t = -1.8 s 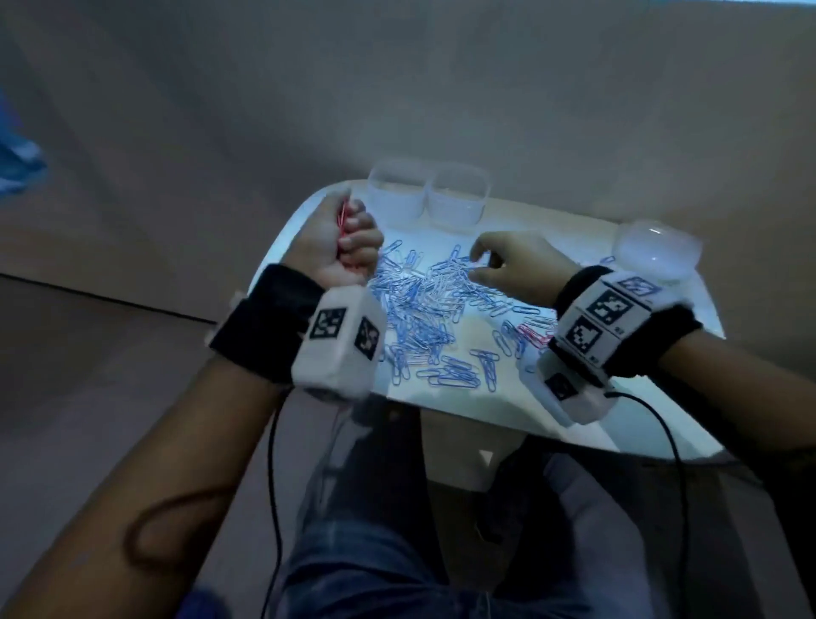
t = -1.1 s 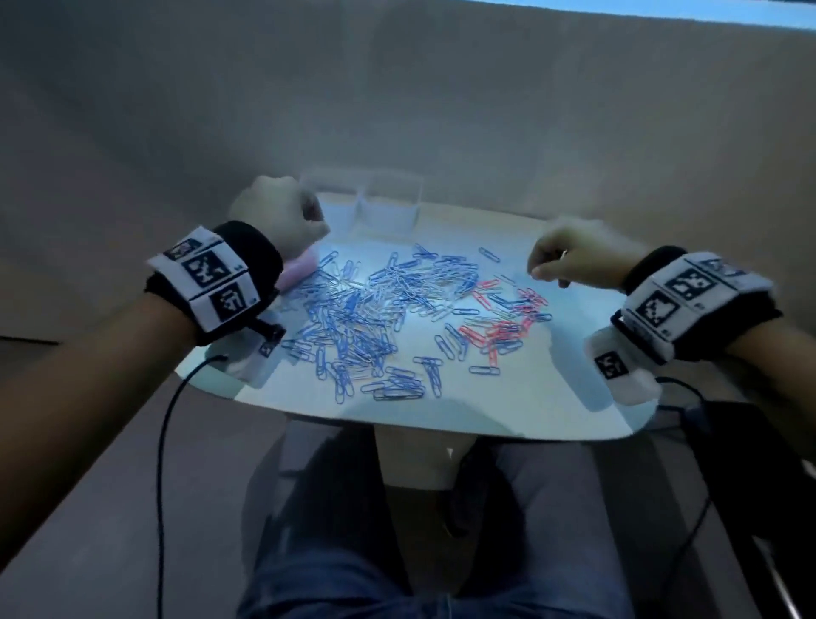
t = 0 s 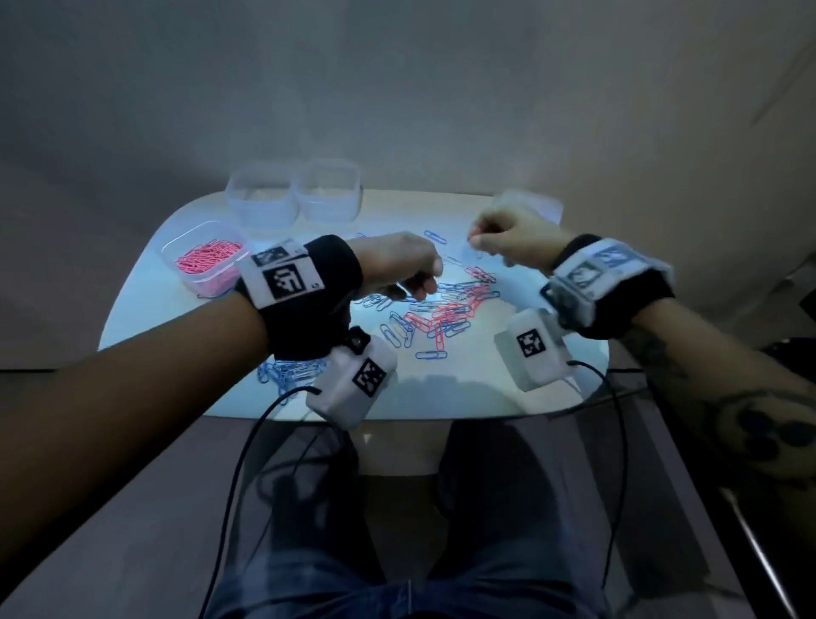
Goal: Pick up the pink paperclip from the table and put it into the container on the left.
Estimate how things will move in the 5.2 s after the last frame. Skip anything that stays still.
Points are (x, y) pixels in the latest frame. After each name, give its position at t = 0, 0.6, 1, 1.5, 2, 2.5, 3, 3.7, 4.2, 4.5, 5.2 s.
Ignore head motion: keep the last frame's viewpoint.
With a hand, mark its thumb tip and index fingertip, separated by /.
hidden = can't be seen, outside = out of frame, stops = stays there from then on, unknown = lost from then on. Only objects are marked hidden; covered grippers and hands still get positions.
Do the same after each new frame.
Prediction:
bunch of pink paperclips: hidden hidden (420, 277) (399, 278) hidden hidden hidden (391, 290) (393, 288) (383, 286) (354, 308)
few pink paperclips: hidden hidden hidden (534, 293) hidden hidden hidden (452, 239) (407, 247) hidden hidden
left hand: (432, 267)/(438, 277) (421, 309)/(428, 312) (421, 291)/(418, 290) (417, 266)/(421, 265) (439, 291)/(399, 293) (423, 320)/(419, 301) (427, 278)/(413, 283) (396, 263)/(404, 253) (387, 251)/(412, 241) (380, 254)/(399, 248) (354, 269)/(369, 260)
right hand: (473, 242)/(467, 246) (444, 320)/(462, 321) (441, 337)/(451, 335) (530, 289)/(545, 297) (567, 275)/(533, 264) (522, 233)/(532, 250) (466, 277)/(491, 268) (448, 226)/(470, 227) (405, 228)/(403, 244) (391, 219)/(398, 246) (335, 272)/(335, 290)

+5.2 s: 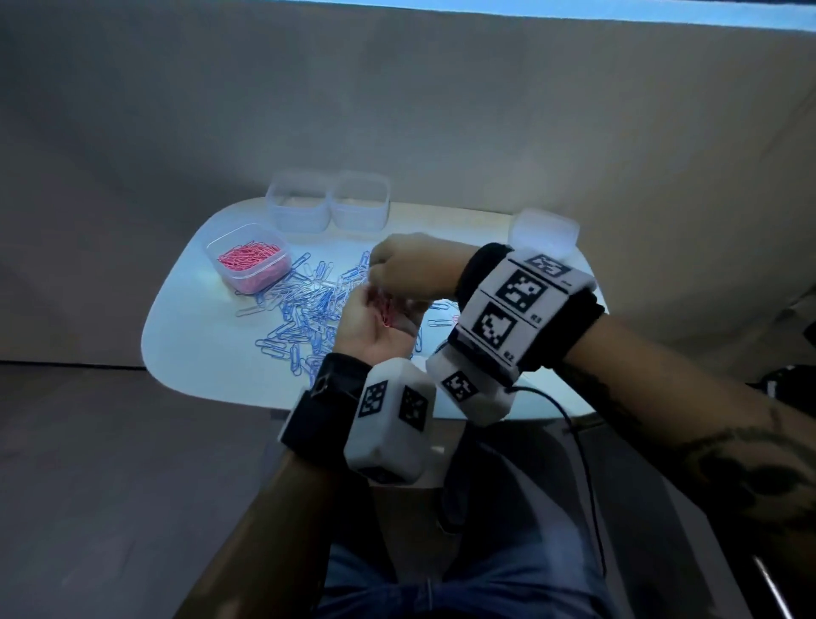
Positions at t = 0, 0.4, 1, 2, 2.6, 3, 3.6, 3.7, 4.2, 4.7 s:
bunch of pink paperclips: (386, 310) (371, 296) hidden hidden hidden hidden hidden hidden hidden (419, 275)
few pink paperclips: hidden hidden hidden hidden hidden hidden hidden hidden (565, 279) (523, 283)
left hand: (387, 274)/(404, 265) (387, 267)/(384, 275) (494, 308)/(474, 300) (475, 318)/(464, 308) (450, 300)/(456, 291) (465, 312)/(468, 306) (459, 311)/(464, 293) (468, 321)/(471, 301) (471, 314)/(458, 312) (444, 263)/(428, 269)
right hand: (374, 275)/(371, 292) (478, 287)/(471, 283) (498, 312)/(492, 298) (498, 301)/(505, 299) (503, 289)/(500, 292) (499, 316)/(500, 313) (497, 302)/(515, 308) (504, 291)/(520, 304) (556, 276)/(567, 282) (518, 280)/(524, 289)

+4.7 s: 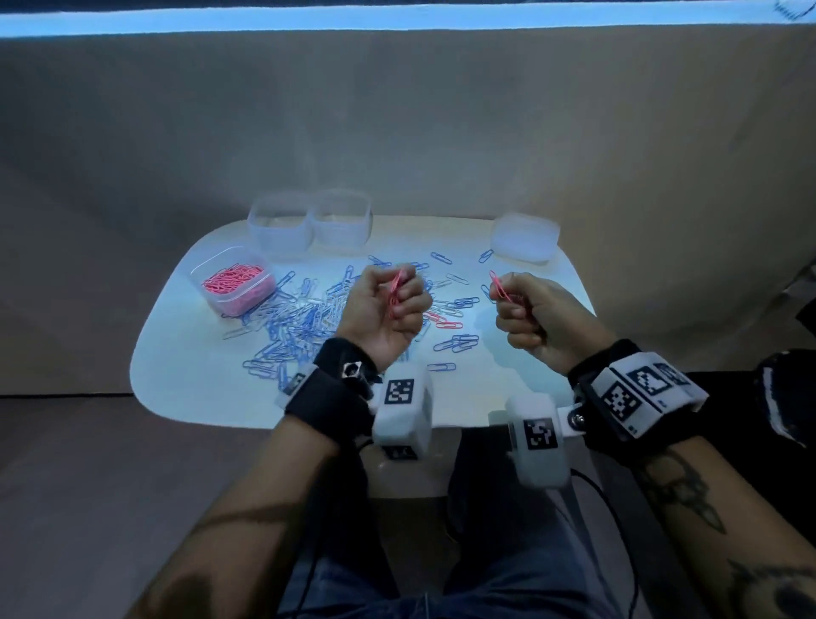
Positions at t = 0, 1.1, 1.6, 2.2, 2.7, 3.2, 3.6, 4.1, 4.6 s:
bunch of pink paperclips: (395, 288) (369, 317) (349, 317) (336, 323) (341, 317) (322, 322) (323, 322) (371, 333) hidden
left hand: (418, 275)/(405, 281) (366, 291)/(375, 280) (368, 301)/(351, 305) (355, 307)/(340, 311) (360, 299)/(342, 304) (340, 303)/(323, 311) (340, 304)/(325, 310) (360, 301)/(386, 284) (295, 285)/(278, 308)
right hand: (497, 285)/(501, 294) (443, 204)/(437, 220) (450, 329)/(454, 328) (443, 321)/(447, 307) (446, 303)/(444, 302) (467, 300)/(465, 301) (443, 303)/(450, 307) (405, 274)/(404, 286) (346, 242)/(349, 255)

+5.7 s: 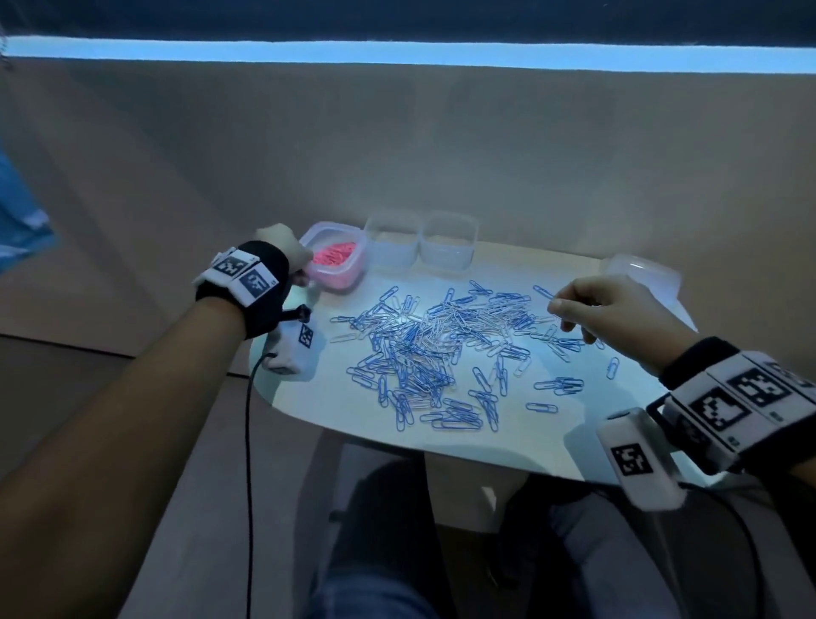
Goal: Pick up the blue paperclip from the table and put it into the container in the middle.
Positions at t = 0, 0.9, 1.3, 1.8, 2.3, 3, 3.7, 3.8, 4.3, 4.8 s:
clear tub of pink paperclips: (334, 255) (340, 258) (343, 259) (385, 232) (373, 233) stops
clear square plastic tub: (393, 239) (398, 237) (391, 238) (429, 228) (278, 297) (322, 287) stops
clear square plastic tub: (449, 240) (450, 243) (459, 245) (471, 247) (483, 250) stops
left hand: (298, 258)/(299, 270) (379, 263)/(372, 230) (354, 262)/(326, 274) (387, 236)/(377, 242) (245, 275)/(244, 285) (294, 275)/(293, 281) (412, 360)/(397, 334) (405, 346)/(392, 327) (391, 340)/(392, 338) (390, 299)/(434, 300)
right hand: (550, 300)/(549, 316) (475, 249)/(480, 253) (423, 252)/(415, 231) (452, 230)/(449, 244) (319, 307)/(318, 323) (373, 260)/(373, 249) (429, 388)/(431, 326) (423, 402)/(431, 347) (437, 349)/(435, 345) (443, 330)/(448, 332)

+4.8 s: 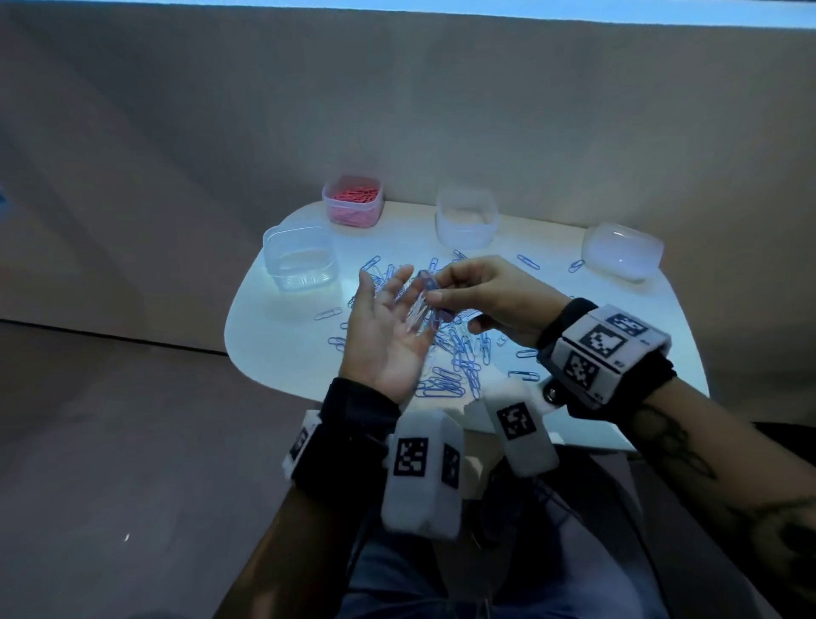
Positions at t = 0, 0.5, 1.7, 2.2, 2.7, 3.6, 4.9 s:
bunch of blue paperclips: (426, 296) hidden (361, 325) (365, 339) (362, 344) (390, 349) (414, 329)
left hand: (370, 266)/(415, 267) (365, 267)/(395, 256) (372, 291)/(373, 271) (365, 308)/(371, 288) (362, 312)/(367, 292) (376, 311)/(399, 298) (393, 291)/(408, 294)
right hand: (424, 297)/(429, 299) (441, 279)/(443, 286) (491, 339)/(500, 320) (466, 365)/(481, 343) (450, 359)/(474, 351) (472, 329)/(485, 328) (428, 319)/(439, 322)

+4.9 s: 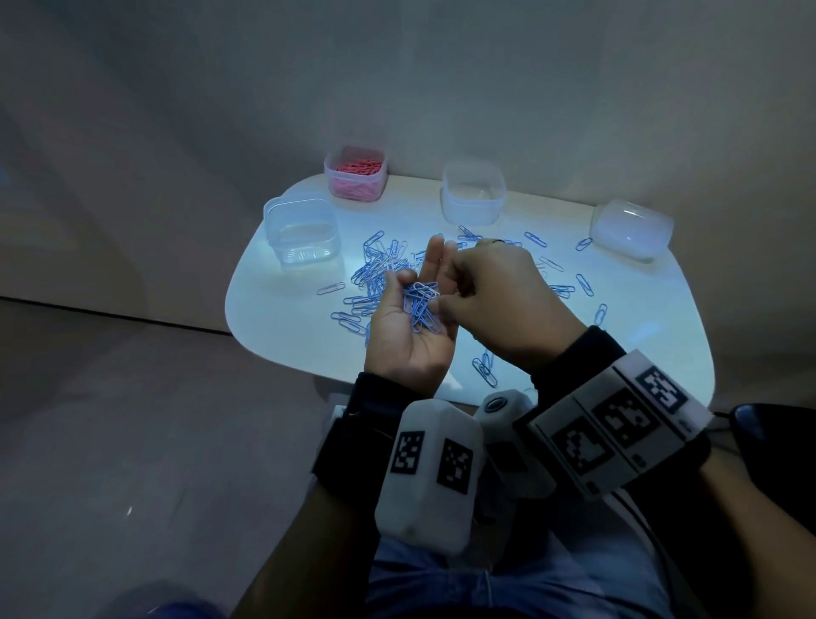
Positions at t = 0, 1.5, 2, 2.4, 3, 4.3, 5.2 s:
bunch of blue paperclips: (420, 304) (425, 310) (416, 302) (338, 318) hidden (303, 231) (303, 231)
left hand: (398, 266)/(414, 267) (402, 260)/(412, 293) (392, 251)/(400, 286) (315, 266)/(322, 293) (312, 184)/(323, 197) (328, 268)/(300, 271) (333, 287)/(338, 272)
right hand: (435, 293)/(446, 295) (447, 302)/(457, 312) (439, 295)/(459, 300) (435, 256)/(455, 264) (444, 261)/(446, 271) (353, 346)/(360, 279) (361, 310)/(358, 277)

